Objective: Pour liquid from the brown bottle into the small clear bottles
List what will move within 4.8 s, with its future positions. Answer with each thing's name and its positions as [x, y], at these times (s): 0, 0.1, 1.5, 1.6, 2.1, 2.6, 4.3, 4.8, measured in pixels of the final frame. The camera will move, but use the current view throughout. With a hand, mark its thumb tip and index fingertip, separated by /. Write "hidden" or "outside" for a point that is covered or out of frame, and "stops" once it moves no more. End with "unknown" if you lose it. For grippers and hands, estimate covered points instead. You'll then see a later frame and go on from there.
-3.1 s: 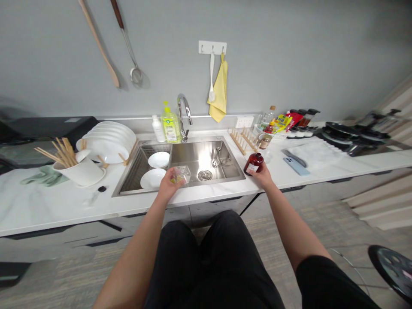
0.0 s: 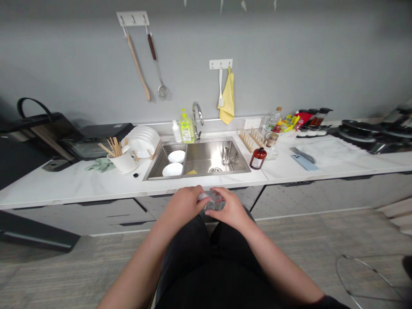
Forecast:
small clear square bottle: [216, 202] [216, 202] [214, 202] [214, 203] [212, 202] [214, 201] [112, 179] [120, 177]
left hand: [207, 199]/[203, 199] [208, 197]/[201, 199] [209, 202]/[207, 185] [209, 204]/[208, 184] [211, 200]/[203, 180] [212, 200]/[208, 185] [122, 181]/[108, 181] [170, 172]/[169, 170]
right hand: [206, 213]/[208, 190] [206, 212]/[209, 190] [207, 213]/[211, 192] [206, 216]/[210, 194] [205, 212]/[210, 192] [206, 212]/[210, 193] [215, 174]/[216, 174] [215, 174]/[216, 174]

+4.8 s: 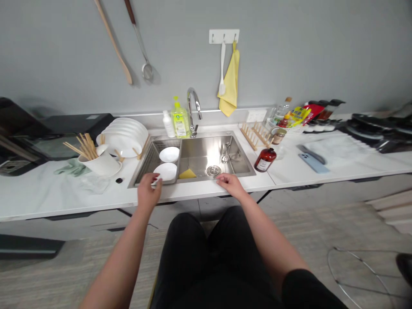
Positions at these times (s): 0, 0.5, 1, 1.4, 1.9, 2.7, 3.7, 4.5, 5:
small clear square bottle: [280, 154] [280, 154] [280, 154] [281, 156] [294, 184] [217, 218] [216, 225] [216, 221] [216, 221]
white pump cap with tube: hidden hidden hidden hidden [280, 187] [212, 220] [213, 230] [207, 220] [208, 221]
left hand: [161, 180]/[159, 176] [191, 179]/[189, 172] [189, 178]/[187, 173] [189, 178]/[187, 172] [189, 179]/[188, 175] [221, 218]/[213, 204] [218, 228]/[211, 199] [209, 211]/[202, 194] [209, 211]/[196, 188]
right hand: [216, 182]/[217, 180] [270, 174]/[268, 178] [271, 156]/[289, 150] [272, 154]/[286, 152] [281, 187]/[293, 181] [210, 239]/[209, 206] [210, 246]/[209, 210] [210, 239]/[212, 208] [211, 238]/[214, 207]

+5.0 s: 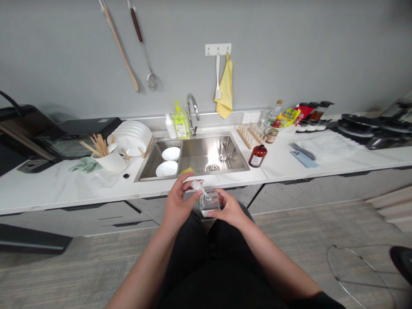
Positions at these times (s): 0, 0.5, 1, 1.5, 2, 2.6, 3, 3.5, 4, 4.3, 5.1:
brown bottle with white label: [257, 156] [257, 156] [257, 156] [257, 156] [257, 156] [257, 156] [257, 156] [257, 156] [257, 156] [258, 155] [217, 145]
small clear square bottle: [210, 203] [210, 202] [210, 197] [210, 193] [211, 193] [210, 195] [202, 195] [199, 194] [188, 186] [184, 178] [191, 141]
white pump cap with tube: [198, 186] [196, 190] [155, 190] [113, 186] [115, 188] [121, 182] stops
left hand: [203, 191]/[193, 174] [201, 193]/[194, 179] [155, 191]/[148, 190] [116, 186]/[110, 188] [121, 186]/[111, 187] [123, 187]/[117, 187] [198, 207]/[191, 186] [202, 205]/[196, 187] [192, 193]/[184, 180] [187, 185]/[180, 173] [192, 147]/[190, 140]
right hand: [205, 217]/[209, 194] [206, 215]/[210, 192] [207, 208]/[211, 188] [206, 204]/[211, 186] [207, 203]/[211, 185] [206, 206]/[210, 187] [199, 206]/[202, 185] [196, 208]/[199, 183] [253, 165]/[266, 160] [249, 159]/[263, 151] [213, 150]/[216, 140]

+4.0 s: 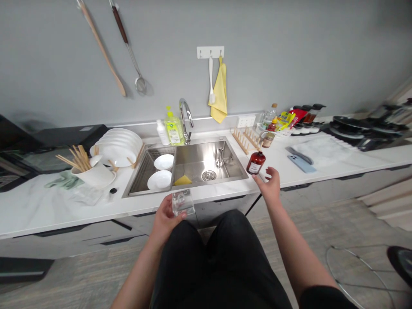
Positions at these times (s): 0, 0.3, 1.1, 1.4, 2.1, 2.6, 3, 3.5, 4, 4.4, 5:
brown bottle with white label: [256, 163] [256, 162] [213, 152] [205, 152] stops
small clear square bottle: [183, 203] [178, 193] [185, 151] [186, 146] [186, 147] [188, 147] stops
left hand: [187, 213]/[178, 196] [182, 203]/[173, 188] [186, 157]/[184, 149] [187, 150]/[184, 142] [187, 150]/[186, 143] [189, 152]/[186, 145] stops
right hand: [252, 175]/[265, 168] [247, 167]/[261, 157] [209, 160]/[212, 148] [200, 158]/[203, 147] [200, 161]/[200, 149] stops

